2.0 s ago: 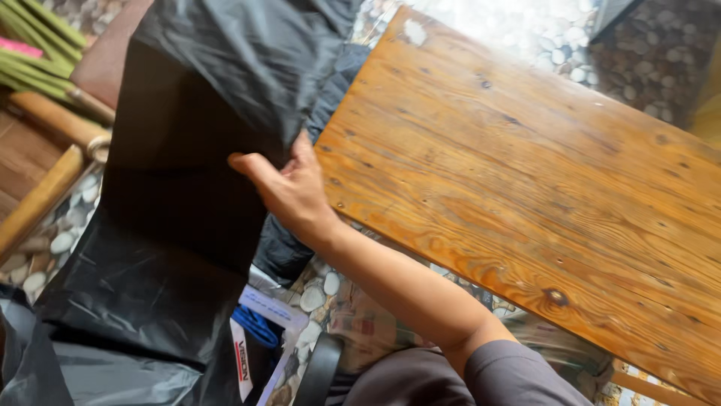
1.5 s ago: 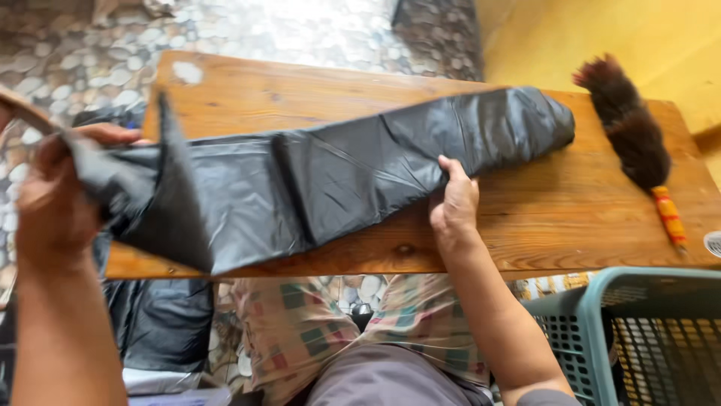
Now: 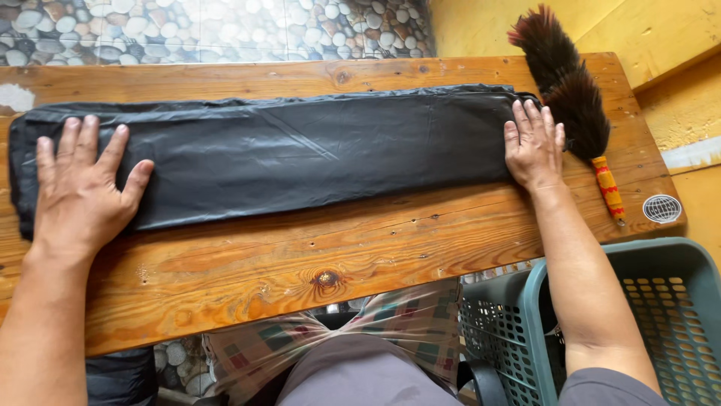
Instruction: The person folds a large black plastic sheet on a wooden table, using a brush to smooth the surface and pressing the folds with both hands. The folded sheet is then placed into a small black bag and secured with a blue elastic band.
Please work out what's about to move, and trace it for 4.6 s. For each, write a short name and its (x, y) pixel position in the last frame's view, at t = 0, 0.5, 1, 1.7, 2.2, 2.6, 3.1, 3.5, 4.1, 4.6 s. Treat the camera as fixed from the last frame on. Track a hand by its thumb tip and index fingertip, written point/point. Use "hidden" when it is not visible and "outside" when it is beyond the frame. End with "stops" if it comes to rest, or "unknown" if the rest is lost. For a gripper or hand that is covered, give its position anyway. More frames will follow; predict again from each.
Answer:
folded black plastic sheet: (282, 156) (296, 143) (290, 144) (318, 140) (316, 142) (306, 142) (285, 147) (286, 146) (294, 155) (311, 192)
feather duster with orange handle: (577, 113) (579, 110) (548, 133) (365, 209) (266, 212) (472, 167) (585, 139) (570, 132) (651, 130) (535, 172)
left hand: (148, 167)/(122, 129) (215, 136)/(191, 93) (274, 117)/(257, 91) (76, 102)/(73, 100) (82, 106)/(67, 94) (175, 109)/(154, 87) (269, 122)/(250, 93) (260, 113)/(253, 98) (265, 230)/(274, 228) (268, 311)/(292, 293)
right hand: (507, 126)/(516, 104) (592, 162)/(612, 160) (566, 184)/(570, 179) (375, 285)/(380, 303) (342, 277)/(329, 241) (470, 242)/(471, 250) (562, 191)/(565, 204) (557, 193)/(555, 190) (621, 203)/(619, 208) (541, 271)/(545, 247)

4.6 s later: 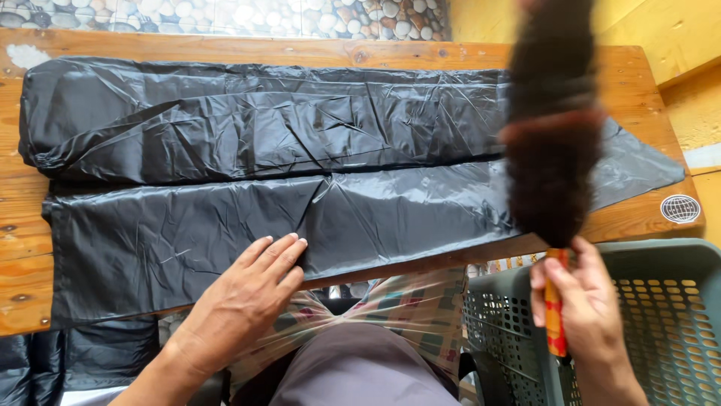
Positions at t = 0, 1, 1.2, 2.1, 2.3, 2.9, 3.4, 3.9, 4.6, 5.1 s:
folded black plastic sheet: (321, 175) (315, 173) (324, 173) (318, 177) (318, 181) (336, 173) (338, 170) (324, 174) (317, 172) (326, 171)
feather duster with orange handle: (552, 164) (362, 183) (226, 259) (421, 202) (376, 202) (329, 199) (225, 222) (525, 180) (515, 189) (511, 187)
left hand: (274, 292)/(299, 275) (133, 230)/(72, 188) (124, 216)/(71, 176) (164, 206)/(122, 159) (162, 208)/(121, 160) (129, 208)/(88, 159) (98, 205)/(55, 167) (120, 189)/(58, 146) (241, 123)/(225, 106) (247, 99)/(240, 90)
right hand: (553, 265)/(558, 240) (363, 285)/(371, 234) (319, 334)/(300, 280) (444, 294)/(442, 249) (432, 292)/(423, 251) (384, 290)/(378, 243) (282, 326)/(261, 277) (521, 245)/(528, 258) (507, 272)/(500, 251) (507, 272)/(504, 250)

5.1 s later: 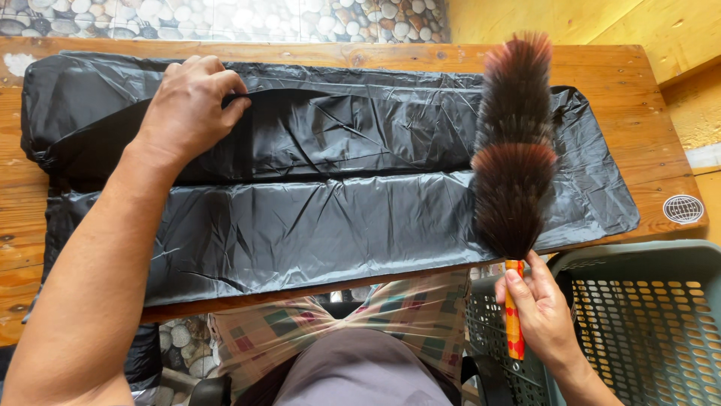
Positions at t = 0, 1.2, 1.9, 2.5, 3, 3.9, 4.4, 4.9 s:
folded black plastic sheet: (327, 175) (339, 170) (329, 171) (329, 173) (316, 168) (297, 178) (309, 173) (317, 170)
feather duster with orange handle: (514, 189) (305, 214) (333, 222) (376, 233) (558, 203) (652, 199) (471, 206) (229, 252)
left hand: (247, 103)/(240, 94) (248, 266)/(240, 240) (237, 249)/(223, 219) (288, 96)/(283, 78) (308, 92)/(305, 81) (319, 240)/(317, 231) (333, 280)/(304, 233) (326, 275)/(303, 221)
right hand: (510, 275)/(507, 253) (374, 306)/(366, 256) (382, 324)/(373, 272) (435, 322)/(427, 277) (534, 273)/(535, 281) (589, 281)/(593, 269) (461, 294)/(453, 285) (328, 328)/(302, 280)

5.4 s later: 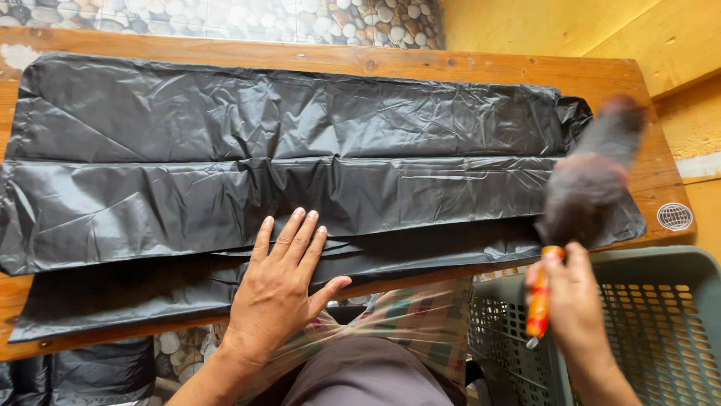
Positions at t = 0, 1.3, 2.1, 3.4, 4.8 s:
folded black plastic sheet: (304, 175) (340, 179) (328, 183) (342, 183) (338, 183)
feather duster with orange handle: (584, 203) (666, 186) (372, 222) (475, 188) (448, 214)
left hand: (350, 280)/(324, 229) (307, 203)/(315, 194) (163, 137)/(117, 100) (188, 103)/(156, 66) (271, 303)/(281, 287)
right hand: (551, 257)/(555, 249) (621, 266)/(614, 270) (409, 321)/(396, 269) (479, 314)/(479, 264) (494, 304)/(489, 261)

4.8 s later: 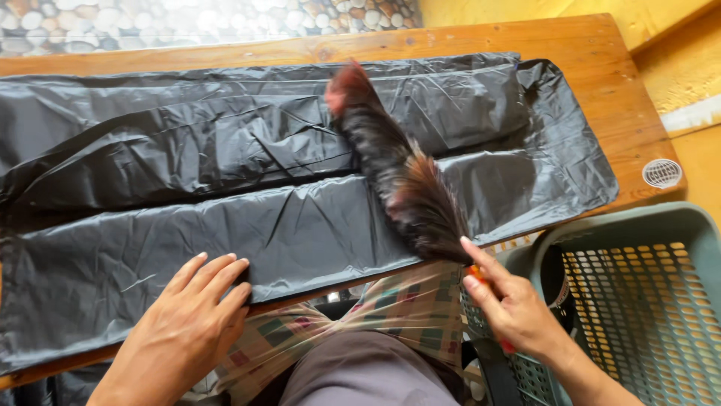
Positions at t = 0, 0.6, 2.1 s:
folded black plastic sheet: (293, 180) (287, 185) (276, 172)
feather duster with orange handle: (417, 197) (558, 173) (359, 114)
left hand: (237, 310)/(245, 292) (229, 316)/(202, 283) outside
right hand: (470, 284)/(463, 241) (537, 236)/(543, 247) (375, 232)/(371, 178)

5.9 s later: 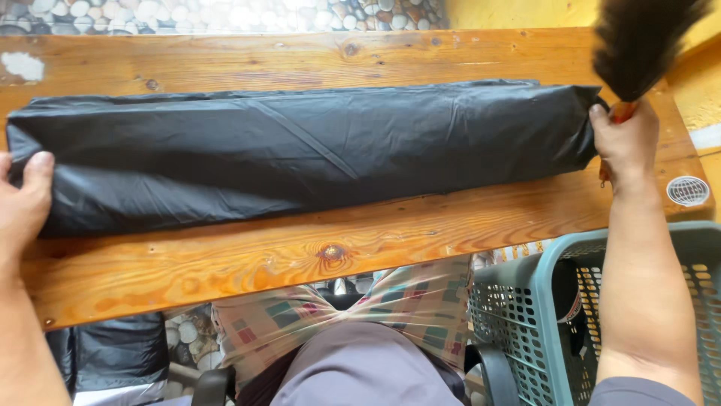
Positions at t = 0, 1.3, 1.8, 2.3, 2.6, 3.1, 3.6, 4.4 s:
folded black plastic sheet: (304, 152) (341, 142) (338, 138) (295, 152) (286, 156) (300, 144) (307, 138) (307, 140)
feather duster with orange handle: (642, 51) (273, 216) (101, 252) (484, 159) (359, 205) (626, 111) (629, 94) (629, 94)
left hand: (43, 155)/(36, 162) (49, 145)/(36, 187) (19, 166)/(22, 174) (87, 145)/(45, 113) (249, 174)/(228, 121) (207, 156)/(182, 110) (261, 129)/(234, 79) (194, 116)/(165, 77)
right hand: (597, 104)/(614, 119) (285, 312)/(304, 326) (210, 329)/(242, 323) (468, 236)/(485, 253) (419, 287)/(407, 242) (620, 158)/(636, 148) (549, 94)/(566, 59) (503, 106)/(510, 78)

